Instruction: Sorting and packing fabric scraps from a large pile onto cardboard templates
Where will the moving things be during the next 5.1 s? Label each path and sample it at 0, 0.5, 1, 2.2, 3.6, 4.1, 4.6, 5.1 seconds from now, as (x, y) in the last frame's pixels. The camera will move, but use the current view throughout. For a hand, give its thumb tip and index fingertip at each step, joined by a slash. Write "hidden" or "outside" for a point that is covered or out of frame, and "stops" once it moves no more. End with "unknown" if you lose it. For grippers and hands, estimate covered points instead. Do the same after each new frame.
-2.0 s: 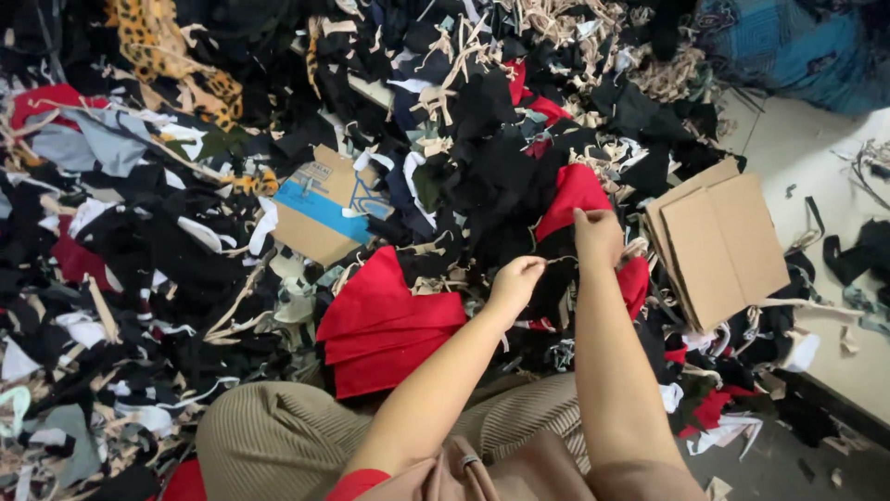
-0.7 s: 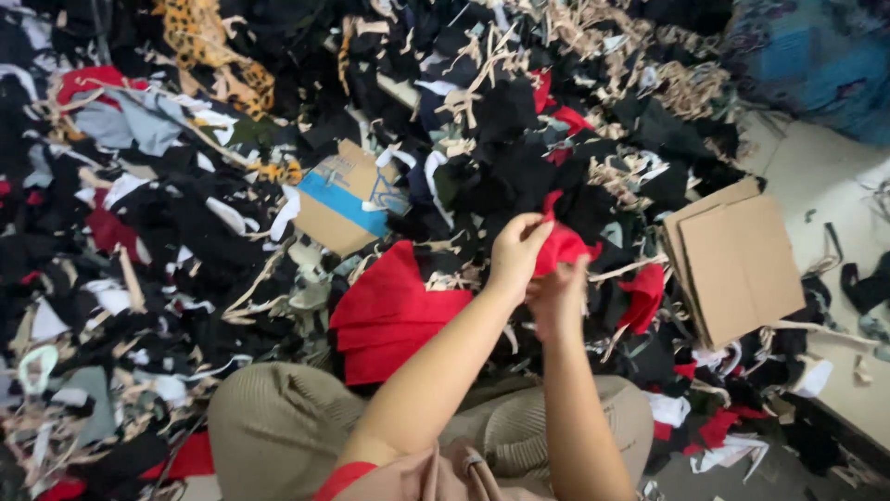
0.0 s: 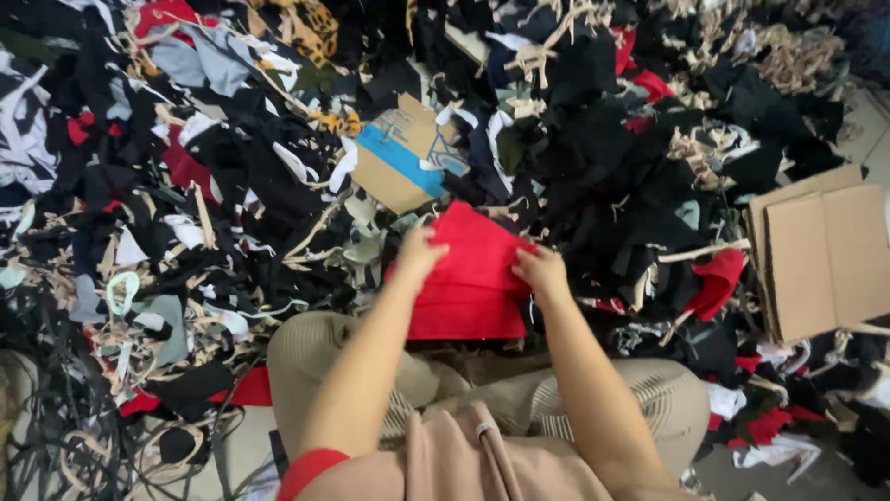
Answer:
long black fabric strip: hidden hidden hidden hidden (668, 211) (617, 217) (590, 202) (566, 206)
left hand: (451, 251)/(436, 236) (457, 249)/(454, 232) (442, 260)/(440, 242) (475, 288)/(475, 255) (668, 185)/(662, 174) (620, 180)/(619, 174) (593, 188)/(598, 119) (553, 192)/(539, 192)
right hand: (516, 248)/(526, 243) (529, 277)/(540, 267) (534, 270)/(540, 265) (478, 286)/(499, 259) (705, 207)/(712, 199) (661, 196)/(673, 179) (605, 199)/(614, 182) (604, 183)/(601, 175)

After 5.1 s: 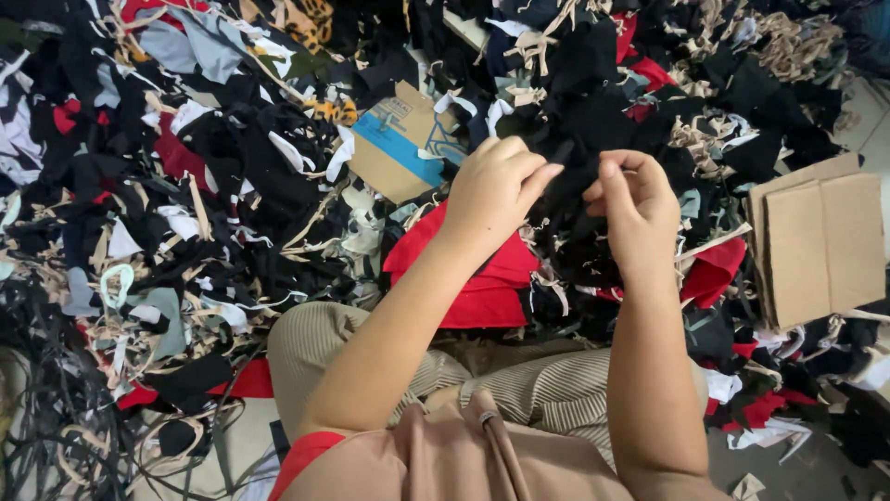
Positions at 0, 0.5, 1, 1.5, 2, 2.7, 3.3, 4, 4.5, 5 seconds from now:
long black fabric strip: (570, 188) (558, 191) (490, 204) (455, 229) (466, 225) (461, 218) (469, 219) (449, 219) (434, 211) (429, 207)
left hand: (558, 173)/(543, 173) (494, 181)/(518, 232) (433, 189)/(439, 192) (394, 228)/(388, 231) (417, 226)/(418, 209) (484, 257)/(449, 209) (484, 258)/(458, 212) (476, 242)/(472, 225) (508, 222)/(527, 184) (513, 219)/(520, 190)
right hand: (609, 164)/(605, 157) (593, 181)/(609, 146) (567, 225)/(580, 196) (517, 226)/(526, 211) (523, 212)/(527, 220) (508, 213)/(515, 195) (565, 215)/(580, 210) (504, 233)/(513, 223) (544, 231)/(548, 207) (501, 233)/(521, 192)

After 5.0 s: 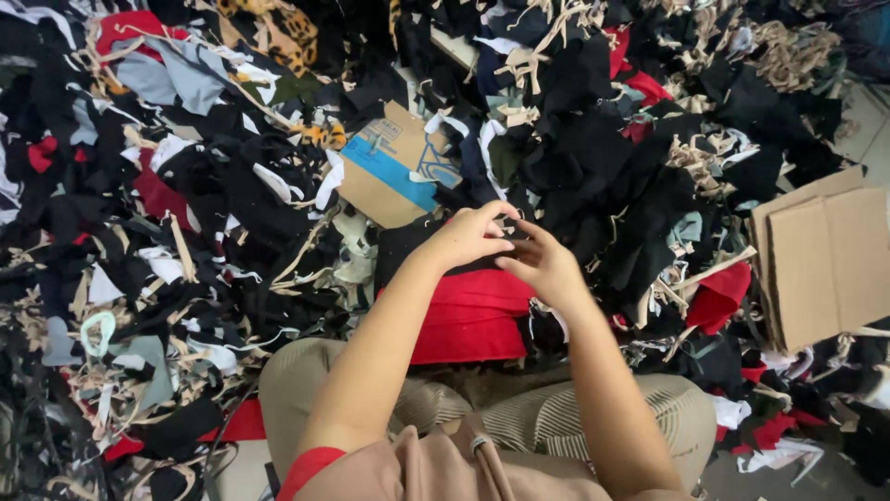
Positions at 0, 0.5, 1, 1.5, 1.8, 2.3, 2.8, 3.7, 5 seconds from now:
long black fabric strip: (424, 241) (473, 248) (449, 251) stops
cardboard with blue stripe: (392, 166) (392, 166) (392, 166) (392, 166) (392, 166) (392, 166) (392, 166) (392, 166) (405, 150)
small white fabric scrap: (330, 180) (330, 180) (330, 180) (330, 180) (330, 180) (330, 180) (330, 180) (330, 180) (341, 125)
left hand: (512, 250)/(518, 220) (471, 216)/(471, 208) (444, 268)/(432, 237) (457, 274)/(436, 239) (427, 283)/(412, 254) (423, 293)/(411, 267) (402, 286)/(385, 281) (381, 228)/(380, 220) (354, 192)/(338, 172)
right hand: (500, 265)/(519, 220) (519, 240)/(527, 226) (505, 255)/(511, 235) (481, 259)/(506, 236) (494, 279)/(508, 250) (491, 288)/(503, 261) (516, 282)/(519, 271) (456, 247)/(460, 216) (516, 149)/(512, 143)

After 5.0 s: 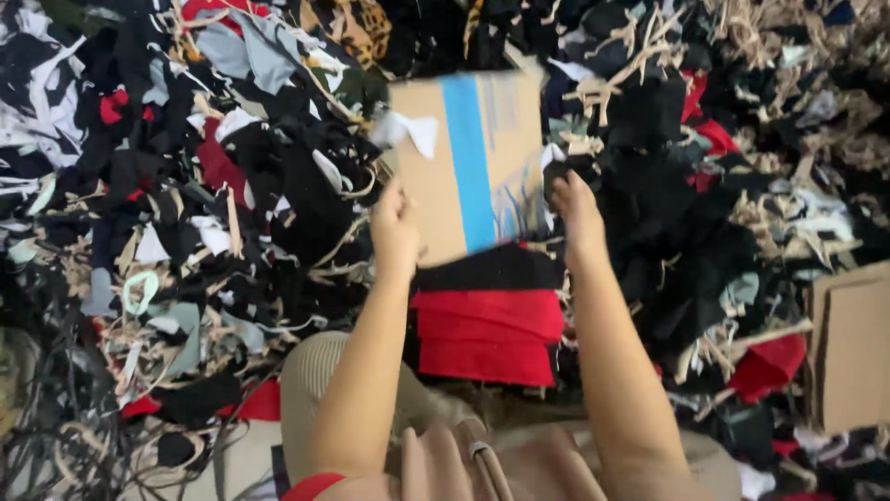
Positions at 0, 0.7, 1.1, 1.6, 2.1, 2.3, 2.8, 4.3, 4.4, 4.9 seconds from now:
cardboard with blue stripe: (467, 166) (483, 308) (484, 306) (486, 310) (489, 317) stops
small white fabric scrap: (409, 131) (425, 268) (422, 268) (364, 229) stops
irregular black fabric piece: hidden hidden hidden hidden hidden hidden hidden (601, 310) (592, 302) (497, 309)
left hand: (409, 198)/(395, 176) (426, 311)/(420, 293) (410, 263)/(410, 255) (431, 292)/(422, 286) (489, 314)/(498, 285) (492, 319)/(497, 290) (508, 308)/(511, 284) (558, 344)/(553, 337) (534, 323)/(536, 305) (470, 308)/(442, 275)
right hand: (576, 182)/(570, 173) (552, 323)/(558, 305) (553, 319)/(559, 300) (550, 324)/(556, 308) (509, 308)/(520, 276) (496, 312)/(512, 282) (609, 253)/(611, 237) (631, 283)/(643, 268) (649, 282)/(662, 261) (565, 326)/(603, 293)

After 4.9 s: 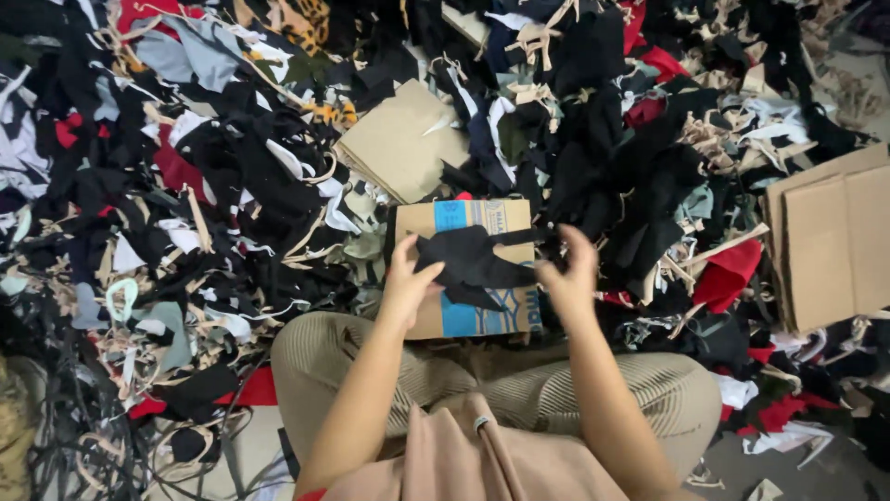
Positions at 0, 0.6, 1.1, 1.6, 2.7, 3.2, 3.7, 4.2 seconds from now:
irregular black fabric piece: (470, 262) (531, 223) (513, 211) (497, 223) (456, 256) (450, 257) stops
left hand: (442, 262)/(414, 237) (513, 200)/(505, 193) (508, 172)/(505, 165) (500, 193)/(503, 184) (411, 293)/(400, 272) (432, 309)/(436, 297) (489, 332)/(493, 301) (435, 303)/(437, 293)
right hand: (538, 268)/(570, 231) (522, 213)/(542, 195) (543, 231)/(560, 221) (514, 229)/(523, 214) (510, 238)/(503, 232) (523, 312)/(526, 303) (533, 328)/(536, 315) (527, 339)/(525, 329)

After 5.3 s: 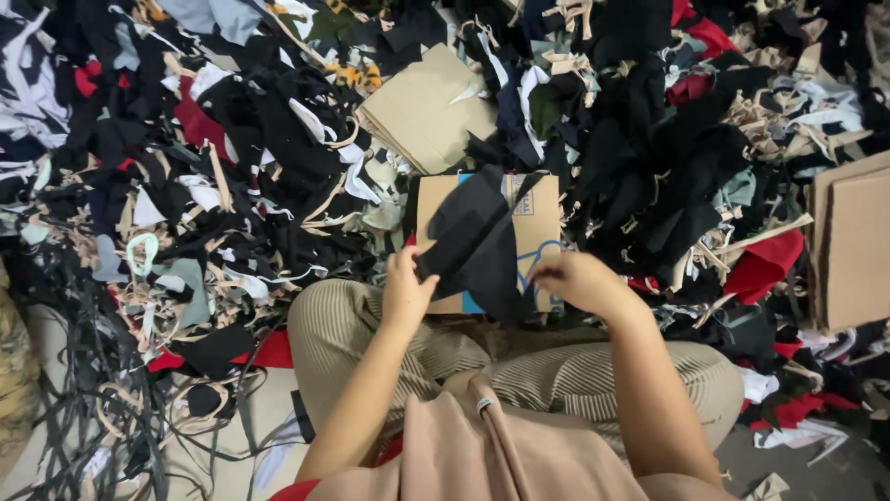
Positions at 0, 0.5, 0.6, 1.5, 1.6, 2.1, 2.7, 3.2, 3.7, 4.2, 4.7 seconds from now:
irregular black fabric piece: (480, 241) (477, 244) (477, 241) (521, 239) (522, 239) (504, 227) stops
left hand: (437, 280)/(417, 253) (425, 268)/(409, 249) (432, 254)/(423, 236) (533, 215)/(527, 176) (526, 230)/(520, 190) (526, 292)/(518, 244) (525, 281)/(527, 242) (504, 280)/(492, 236) (532, 299)/(526, 251) (529, 300)/(524, 253) (540, 302)/(537, 255)
right hand: (539, 285)/(535, 273) (512, 259)/(520, 256) (511, 257)/(520, 255) (555, 234)/(560, 228) (551, 211)/(560, 211) (577, 181)/(581, 171) (559, 172)/(564, 173) (549, 239)/(551, 227) (545, 163)/(555, 175) (546, 152)/(545, 147) (547, 181)/(547, 167)

